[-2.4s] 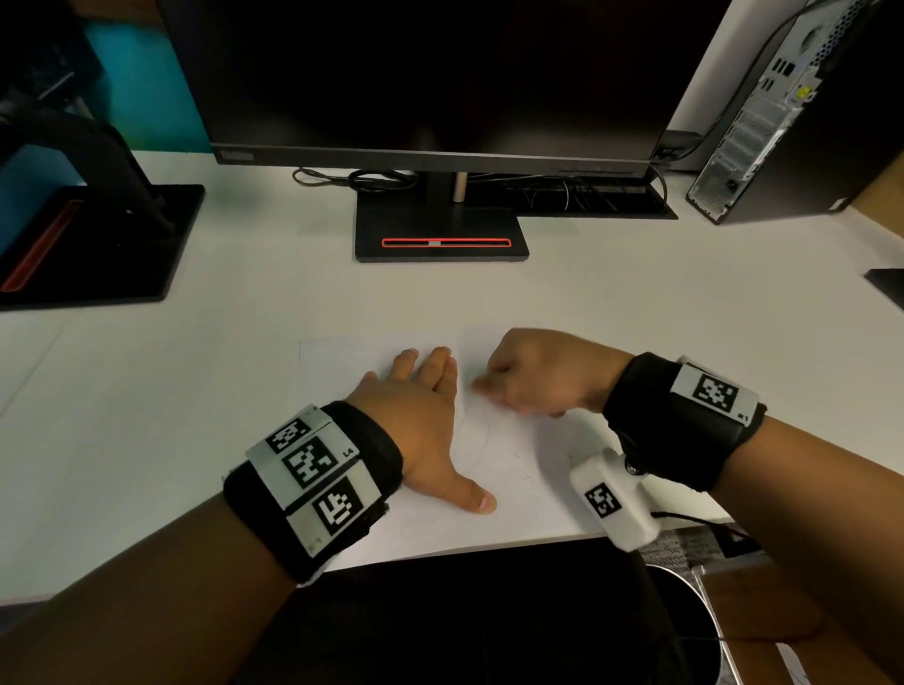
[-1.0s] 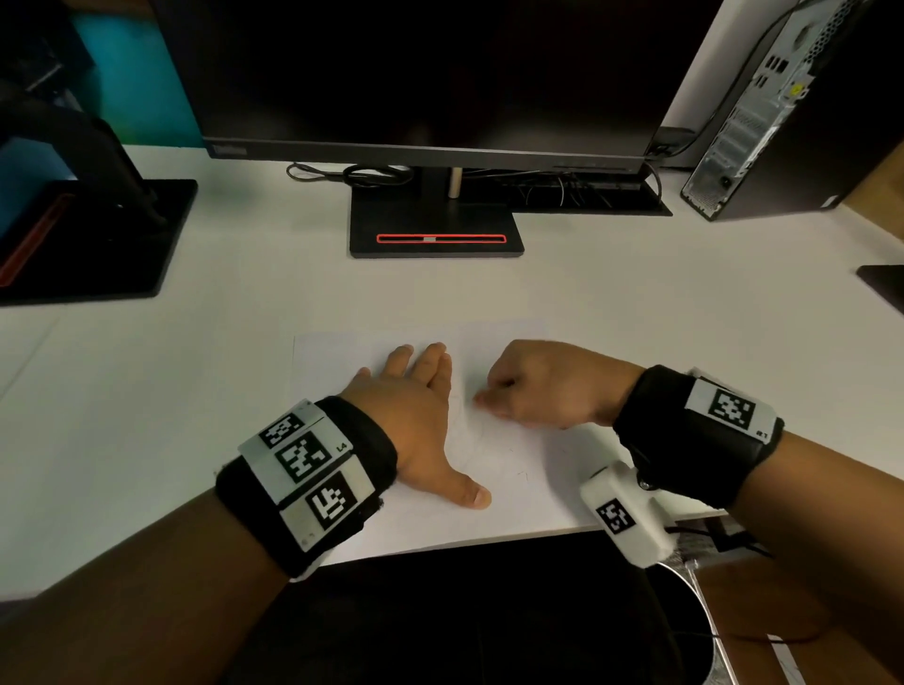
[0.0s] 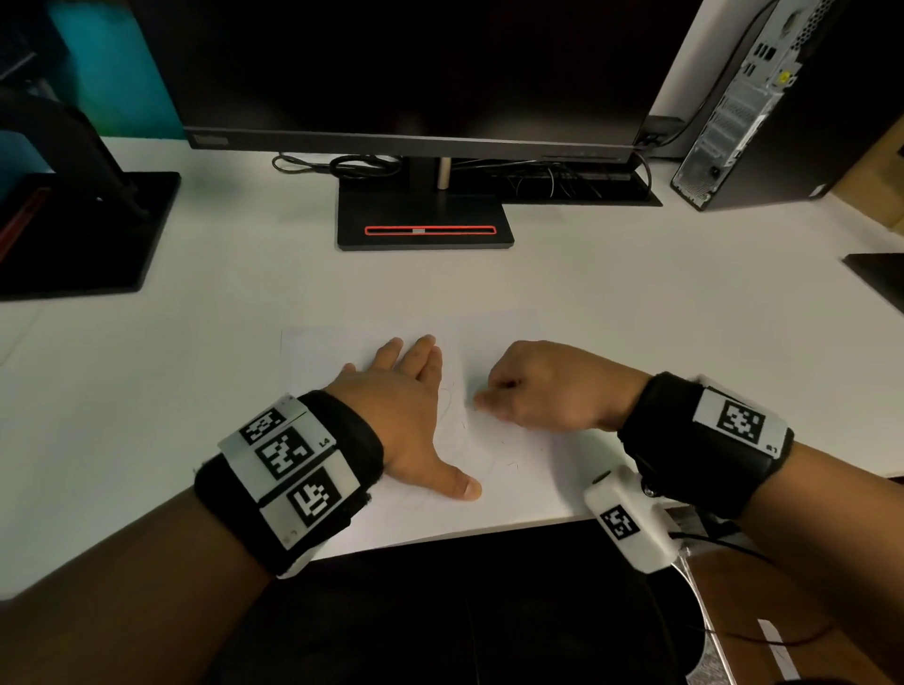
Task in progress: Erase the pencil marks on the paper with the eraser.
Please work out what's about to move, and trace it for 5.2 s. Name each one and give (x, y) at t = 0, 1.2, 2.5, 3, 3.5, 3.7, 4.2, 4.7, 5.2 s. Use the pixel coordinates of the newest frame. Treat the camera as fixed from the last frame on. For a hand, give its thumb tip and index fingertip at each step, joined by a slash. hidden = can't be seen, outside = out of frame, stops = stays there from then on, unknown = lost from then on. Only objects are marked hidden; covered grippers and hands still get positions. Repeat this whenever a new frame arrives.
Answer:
small white eraser: (475, 403) (477, 447) (489, 439) (480, 436) (472, 475) (467, 476) (470, 446) (486, 470) (502, 451)
left hand: (474, 496)/(434, 350) (475, 499)/(473, 366) (455, 527)/(469, 364) stops
right hand: (475, 397)/(527, 411) (476, 434)/(532, 452) (485, 435)/(544, 449) (475, 434)/(533, 446) (471, 462)/(530, 471) (467, 466)/(528, 474) (465, 444)/(526, 457) (480, 470)/(544, 474) (497, 454)/(557, 462)

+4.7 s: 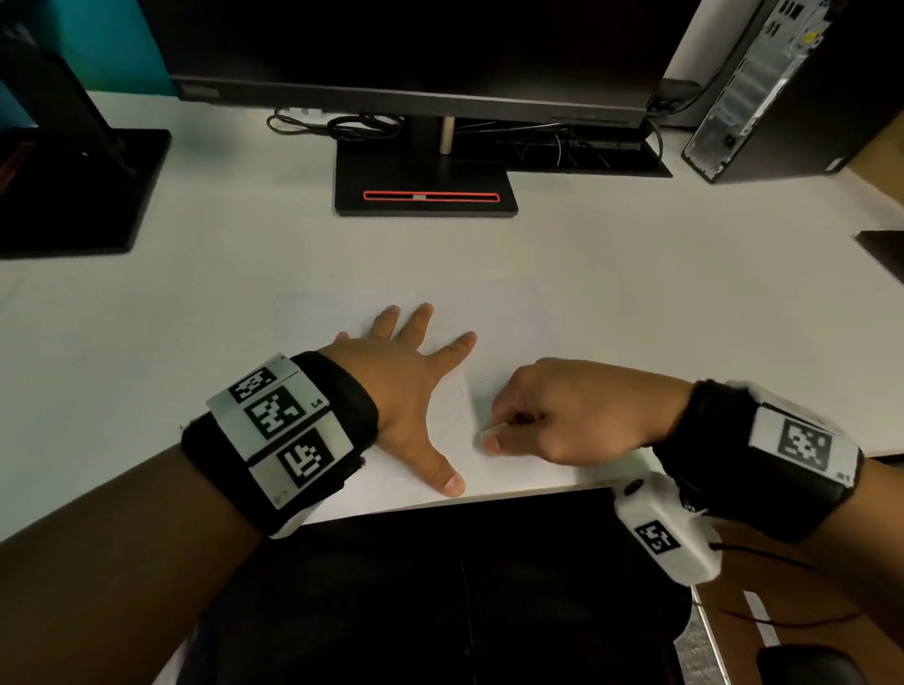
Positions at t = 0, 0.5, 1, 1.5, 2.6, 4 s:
small white eraser: (484, 439) (501, 421) (493, 430) (505, 423) (550, 301) (530, 260)
left hand: (453, 493)/(470, 333) (451, 496)/(467, 334) (426, 494)/(461, 330) (419, 498)/(458, 327) (431, 511)/(428, 322) (428, 460)/(405, 312)
right hand: (478, 439)/(542, 444) (496, 423)/(556, 432) (491, 430)/(500, 464) (512, 408)/(511, 439) (551, 297)/(546, 312) (529, 259)/(520, 276)

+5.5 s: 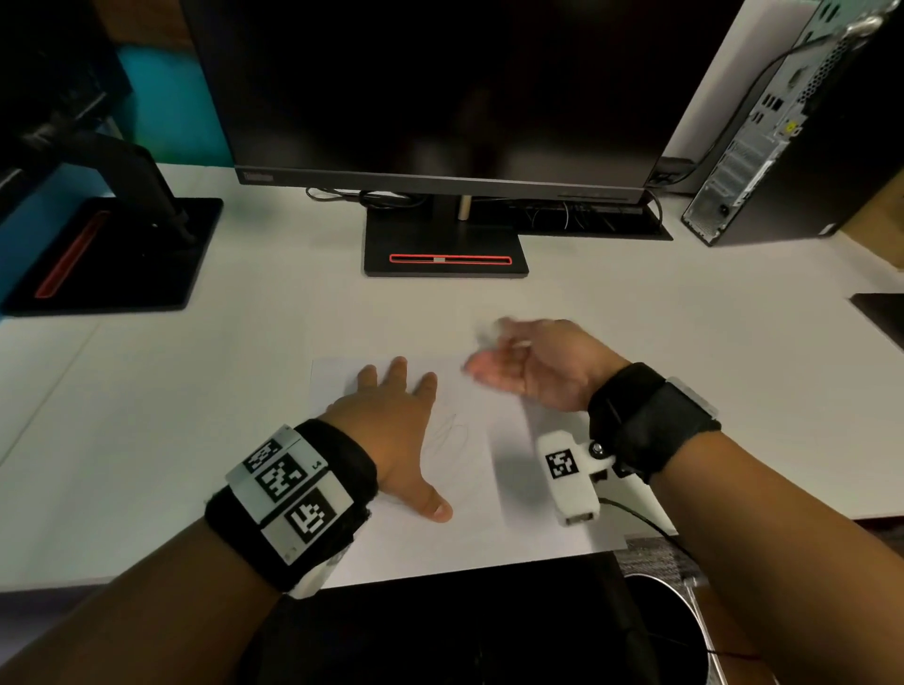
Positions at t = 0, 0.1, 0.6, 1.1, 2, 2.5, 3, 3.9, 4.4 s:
small white eraser: (501, 326) (579, 290) (499, 357) (474, 387) (473, 378) (458, 395) (447, 401) (458, 412) (456, 439)
right hand: (503, 320)/(498, 340) (569, 291)/(559, 299) (499, 355)/(509, 380) (474, 386)/(496, 413) (472, 378)/(499, 401) (460, 390)/(489, 410) (453, 396)/(483, 415) (460, 407)/(493, 435) (461, 426)/(498, 451)

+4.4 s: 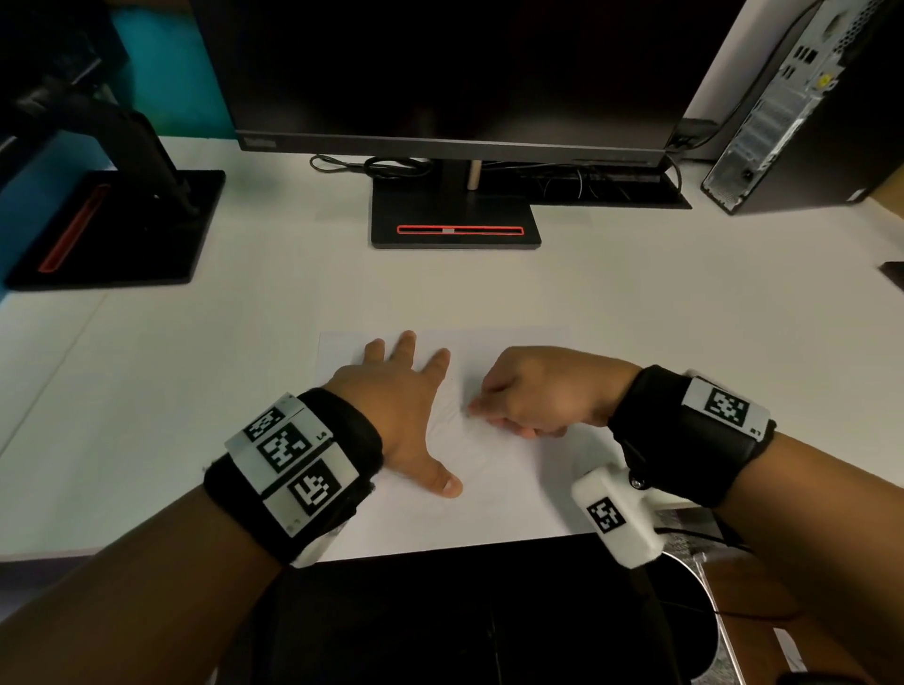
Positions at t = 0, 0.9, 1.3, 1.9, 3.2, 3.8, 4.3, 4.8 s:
small white eraser: (469, 411) (482, 384) (457, 409) (483, 405) (485, 452) (493, 426) (481, 441) (475, 443)
right hand: (474, 397)/(513, 423) (479, 381)/(517, 409) (461, 396)/(509, 418) (483, 400)/(528, 419) (485, 442)/(541, 456) (490, 426)/(543, 444) (476, 435)/(525, 451) (478, 437)/(528, 450)

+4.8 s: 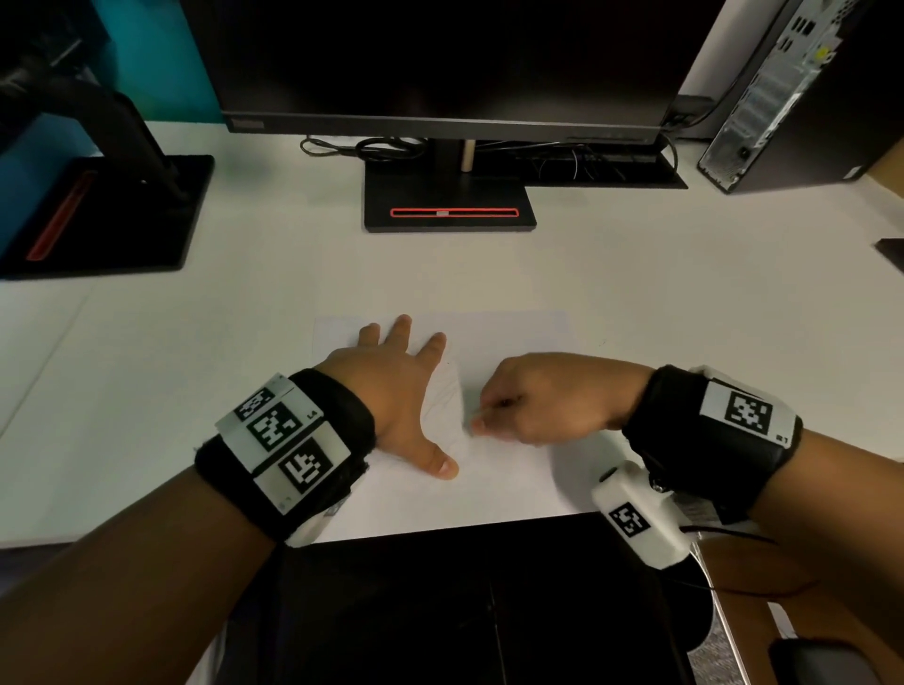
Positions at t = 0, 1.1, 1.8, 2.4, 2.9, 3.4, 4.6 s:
small white eraser: (472, 424) (573, 273) (483, 296) (464, 327) (459, 317) (454, 308) (484, 357)
left hand: (449, 476)/(438, 335) (416, 498)/(399, 324) (418, 497)/(404, 325) (415, 497)/(401, 337) (417, 497)/(402, 337) (415, 497)/(401, 339) (429, 470)/(433, 338)
right hand: (474, 417)/(525, 429) (573, 275)/(565, 289) (484, 291)/(484, 321) (472, 320)/(488, 346) (466, 313)/(486, 344) (456, 301)/(480, 332) (483, 351)/(507, 379)

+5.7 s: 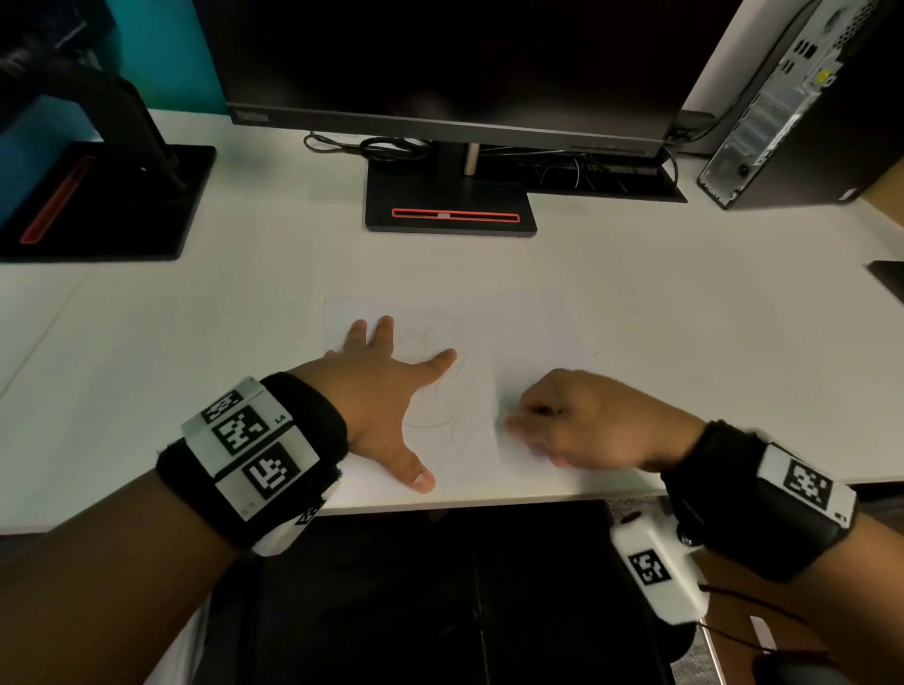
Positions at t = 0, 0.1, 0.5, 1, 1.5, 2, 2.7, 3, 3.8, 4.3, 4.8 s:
small white eraser: (507, 421) (502, 423) (493, 439) (487, 443) (479, 445) (475, 451) (483, 405) (474, 412) (470, 390) (473, 381) (467, 374)
right hand: (502, 415)/(545, 450) (499, 419)/(540, 450) (491, 429)/(536, 461) (487, 429)/(534, 460) (479, 432)/(524, 463) (474, 437)/(523, 466) (479, 398)/(519, 430) (472, 407)/(514, 436) (469, 385)/(509, 416) (472, 378)/(511, 412) (466, 373)/(495, 406)

